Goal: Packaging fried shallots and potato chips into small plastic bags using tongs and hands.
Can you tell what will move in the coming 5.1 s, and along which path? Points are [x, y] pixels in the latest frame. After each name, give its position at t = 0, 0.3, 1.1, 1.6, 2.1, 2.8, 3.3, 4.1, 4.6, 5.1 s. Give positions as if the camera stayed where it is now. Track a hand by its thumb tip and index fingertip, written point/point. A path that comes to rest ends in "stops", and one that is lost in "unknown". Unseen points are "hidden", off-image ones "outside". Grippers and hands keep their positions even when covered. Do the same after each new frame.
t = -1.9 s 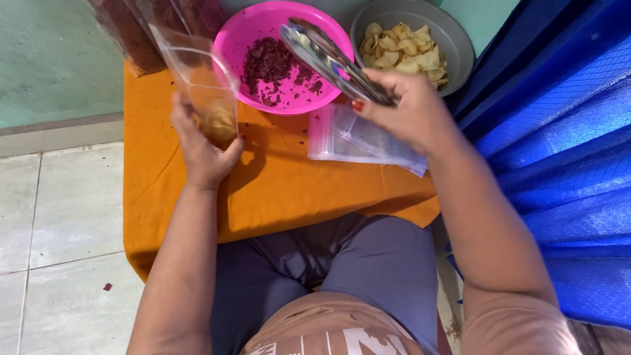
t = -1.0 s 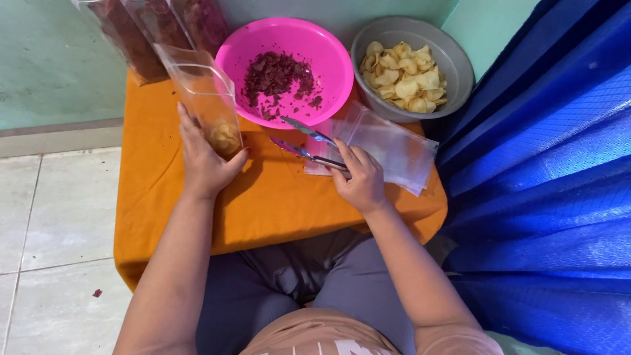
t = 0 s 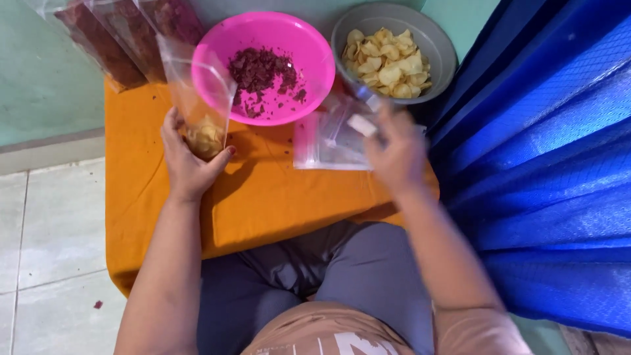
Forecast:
metal tongs: [363, 110] [414, 63] [413, 66] [346, 46] [264, 71] [257, 39] [330, 138] [322, 144] stops
clear zip bag with potato chips: [200, 101] [202, 100] [205, 102] [205, 103] [211, 106] [151, 96] [209, 101] [193, 111] [196, 113] [186, 107]
potato chip: hidden hidden hidden [273, 20] [198, 79] hidden hidden hidden hidden hidden
left hand: [235, 149]/[174, 109] [228, 148]/[176, 110] [228, 148]/[175, 110] [228, 150]/[177, 109] [230, 156]/[184, 113] [198, 141]/[160, 112] [242, 158]/[184, 111] [225, 146]/[196, 129] [216, 147]/[195, 129] [196, 132]/[196, 126]
right hand: [371, 132]/[376, 107] [443, 89]/[442, 61] [442, 86]/[440, 75] [390, 69]/[375, 34] [300, 56]/[282, 44] [321, 54]/outside [341, 155]/[345, 131] [333, 159]/[335, 135] stops

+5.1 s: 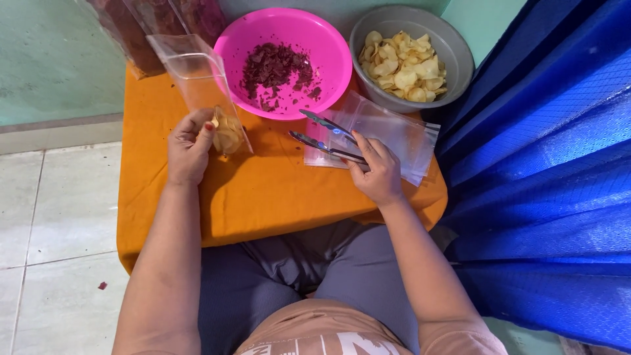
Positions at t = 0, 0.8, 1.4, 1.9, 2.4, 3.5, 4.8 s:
metal tongs: [335, 141] [333, 140] [407, 74] [398, 61] [415, 67] [284, 83] [277, 103]
clear zip bag with potato chips: [205, 96] [209, 99] [233, 91] [231, 91] [231, 89] [244, 103] [262, 113]
potato chip: hidden hidden hidden hidden hidden [232, 93] [241, 127]
left hand: [213, 120]/[212, 115] [262, 135]/[183, 113] [244, 137]/[195, 92] [244, 137]/[192, 95] [244, 138]/[192, 95] [248, 138]/[202, 99] [253, 149]/[223, 100]
right hand: [347, 156]/[351, 132] [345, 156]/[349, 132] [422, 99]/[429, 73] [421, 71]/[418, 73] [434, 93]/[434, 72] [323, 91]/[309, 89] [315, 95]/[314, 93]

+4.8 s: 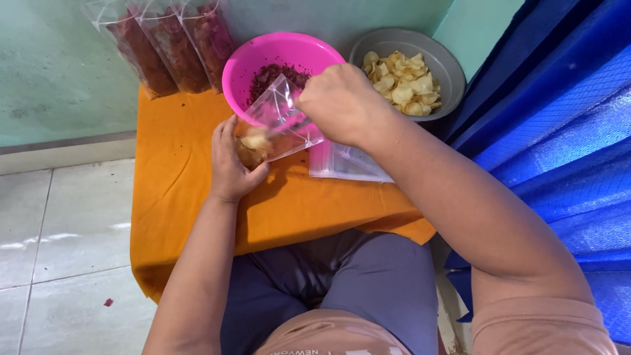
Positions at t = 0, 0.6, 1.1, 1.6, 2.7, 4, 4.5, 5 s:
metal tongs: [289, 117] [290, 118] [291, 117] [310, 120] [311, 129] [311, 119] [337, 119] [317, 158]
clear zip bag with potato chips: [273, 126] [273, 126] [273, 125] [279, 126] [281, 132] [275, 126] [253, 118] [258, 134]
left hand: [263, 161]/[237, 115] [271, 161]/[239, 117] [272, 161]/[240, 116] [270, 161]/[240, 116] [273, 165]/[244, 116] [272, 165]/[241, 126] [267, 166]/[239, 138] [284, 177]/[272, 139]
right hand: [325, 110]/[324, 108] [324, 126]/[325, 119] [329, 108]/[310, 100] [338, 128]/[325, 112] [346, 134]/[341, 128] [353, 119]/[335, 108] [358, 162]/[366, 125] [324, 187]/[329, 162]

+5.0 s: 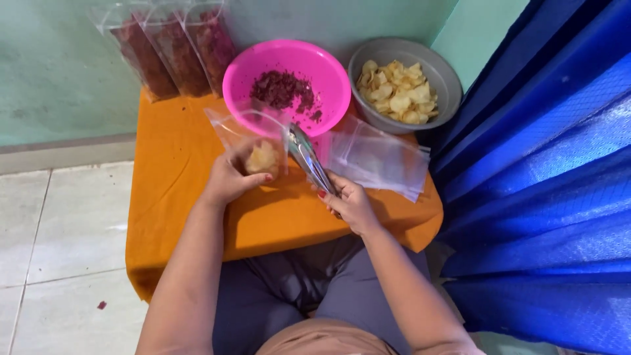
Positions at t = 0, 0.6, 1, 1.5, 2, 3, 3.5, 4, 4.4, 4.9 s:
metal tongs: [313, 166] [327, 158] [325, 157] [327, 157] [323, 155] [404, 82] [398, 75] [398, 77] [388, 88] [393, 88]
clear zip bag with potato chips: [253, 141] [247, 130] [265, 138] [255, 128] [253, 130] [259, 128] [261, 131] [258, 124] [256, 125] [256, 130]
left hand: [279, 184]/[267, 146] [269, 171]/[258, 143] [278, 181]/[271, 158] [272, 172]/[264, 154] [271, 167]/[261, 150] [265, 171]/[264, 141] [268, 174]/[267, 149] [262, 169]/[260, 145] [262, 170]/[260, 146] [269, 178]/[262, 147]
right hand: [318, 195]/[324, 169] [328, 187]/[333, 169] [327, 186]/[330, 171] [327, 187]/[330, 172] [325, 188]/[333, 168] [417, 107]/[429, 72] [418, 76]/[417, 69] [419, 80]/[419, 73] [404, 109]/[416, 101] [409, 103]/[420, 101]

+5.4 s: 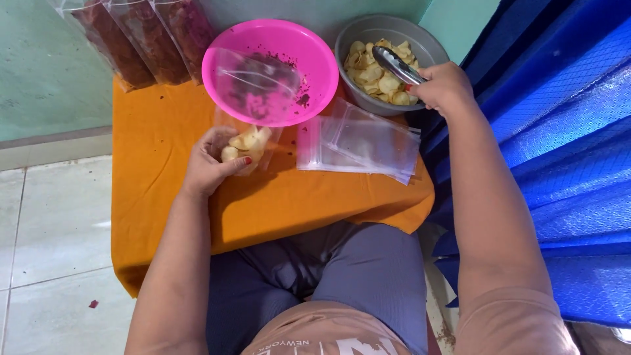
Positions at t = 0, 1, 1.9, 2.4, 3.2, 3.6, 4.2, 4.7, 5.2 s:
metal tongs: [399, 67] [315, 73] [340, 135] [349, 136] [293, 181] [359, 102] [380, 67] [396, 72] [365, 77]
clear zip bag with potato chips: [250, 110] [243, 118] [206, 104] [231, 140] [232, 157] [208, 137] [214, 115] [221, 118] [221, 115]
left hand: [246, 165]/[235, 134] [237, 171]/[233, 137] [241, 153]/[220, 128] [257, 179]/[217, 163] [271, 215]/[245, 148] [242, 179]/[191, 129] [238, 146]/[183, 110] [239, 149]/[185, 109] [235, 152]/[183, 109]
right hand: [414, 94]/[421, 75] [351, 96]/[337, 69] [349, 165]/[348, 137] [352, 168]/[354, 143] [308, 204]/[304, 180] [384, 140]/[383, 123] [398, 86]/[406, 86] [414, 93]/[415, 78] [394, 101]/[387, 76]

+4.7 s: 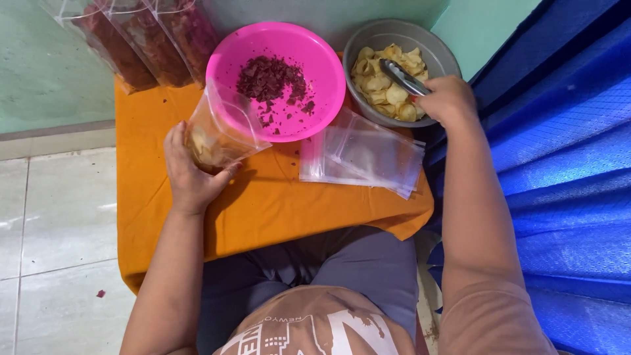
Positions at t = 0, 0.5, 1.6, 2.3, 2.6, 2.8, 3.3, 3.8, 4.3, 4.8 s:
metal tongs: [406, 80] [374, 95] [326, 129] [409, 73] [391, 76] [387, 76] [404, 79] [329, 98] [315, 127] [405, 73]
potato chip: hidden hidden hidden hidden hidden hidden [375, 63] [256, 78] hidden hidden
left hand: [240, 162]/[184, 122] [236, 165]/[182, 124] [241, 169]/[186, 127] [239, 168]/[190, 127] [245, 167]/[193, 125] [246, 167]/[191, 124] [247, 168]/[191, 123] [245, 170]/[191, 127] [245, 171]/[190, 130] [243, 172]/[197, 129]
right hand: [424, 104]/[426, 87] [405, 124]/[397, 94] [353, 159]/[347, 121] [427, 104]/[431, 75] [407, 101]/[409, 86] [404, 100]/[411, 83] [421, 106]/[426, 87] [363, 127]/[358, 96] [345, 159]/[336, 123] [420, 110]/[429, 75]

